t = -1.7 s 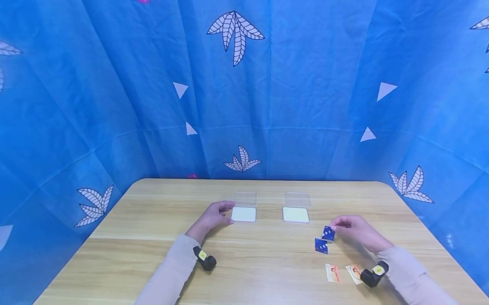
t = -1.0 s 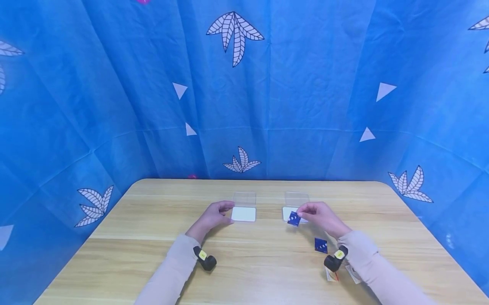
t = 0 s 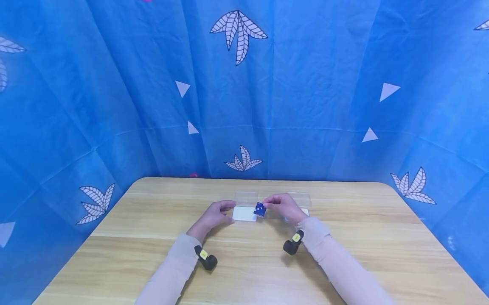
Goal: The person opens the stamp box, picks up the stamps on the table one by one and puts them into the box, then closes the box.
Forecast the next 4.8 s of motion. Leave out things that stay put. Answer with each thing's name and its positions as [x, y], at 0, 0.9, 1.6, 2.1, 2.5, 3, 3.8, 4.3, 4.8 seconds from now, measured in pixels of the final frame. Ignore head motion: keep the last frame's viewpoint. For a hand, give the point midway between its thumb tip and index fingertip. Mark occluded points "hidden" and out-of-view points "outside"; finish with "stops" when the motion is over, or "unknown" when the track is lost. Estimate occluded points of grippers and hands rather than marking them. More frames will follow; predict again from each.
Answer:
dark blue stamp: [260, 209] [244, 213] [242, 213] stops
right hand: [261, 205] [244, 208] [241, 207] [239, 205] [239, 205] [240, 205] [245, 202] [255, 205] [271, 209]

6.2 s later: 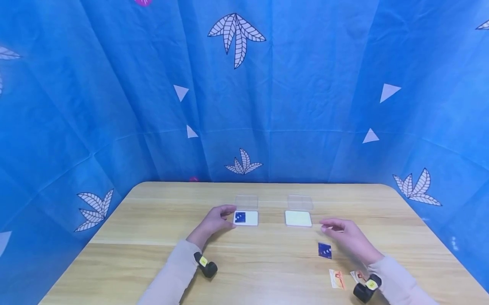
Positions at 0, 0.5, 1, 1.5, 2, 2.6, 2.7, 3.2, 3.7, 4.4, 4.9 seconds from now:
dark blue stamp: [325, 251] [325, 251] [325, 251] [325, 251] [324, 251] [325, 250] [326, 251] [326, 250] [325, 248] [322, 238] [307, 229]
right hand: [318, 226] [323, 241] [326, 249] [326, 250] [326, 250] [326, 250] [326, 250] [326, 248] [328, 247] [323, 236] [309, 228]

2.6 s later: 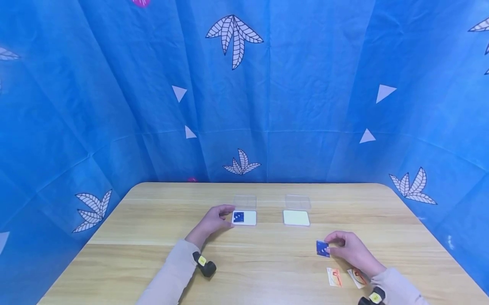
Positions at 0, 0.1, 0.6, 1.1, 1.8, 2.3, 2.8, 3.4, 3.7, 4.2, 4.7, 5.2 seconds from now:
dark blue stamp: [323, 249] [324, 249] [324, 249] [323, 247] [320, 237] [305, 228] [284, 219] [265, 215] [257, 215] [252, 216] stops
right hand: [324, 248] [324, 248] [324, 247] [326, 246] [321, 235] [307, 227] [286, 217] [266, 212] [258, 211] [253, 212] stops

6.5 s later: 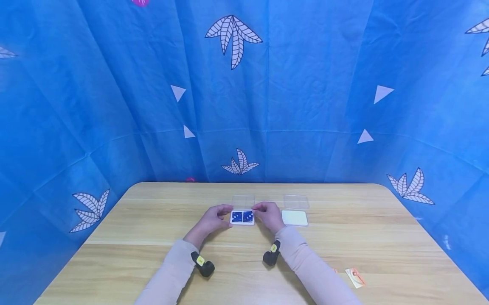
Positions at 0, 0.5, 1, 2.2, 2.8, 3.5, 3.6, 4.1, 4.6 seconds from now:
left hand: [230, 217] [229, 217] [229, 217] [230, 215] [234, 210] [252, 209] [256, 210] [269, 211] [278, 214]
right hand: [250, 212] [250, 212] [250, 212] [267, 211] [282, 217] [312, 225] [317, 226] [330, 238] [345, 252]

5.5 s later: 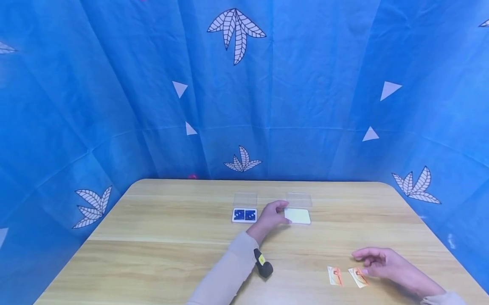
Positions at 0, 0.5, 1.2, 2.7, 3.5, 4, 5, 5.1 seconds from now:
orange and white stamp: [358, 277] [358, 277] [359, 277] [359, 276] [356, 271] [354, 262] [328, 236] [326, 234]

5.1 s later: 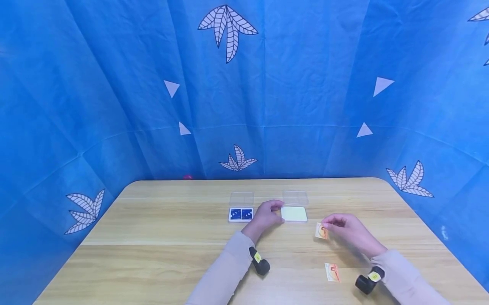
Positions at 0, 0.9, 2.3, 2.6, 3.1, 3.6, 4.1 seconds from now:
orange and white stamp: [322, 231] [302, 214] [289, 212] stops
right hand: [321, 225] [302, 210] [288, 208] stops

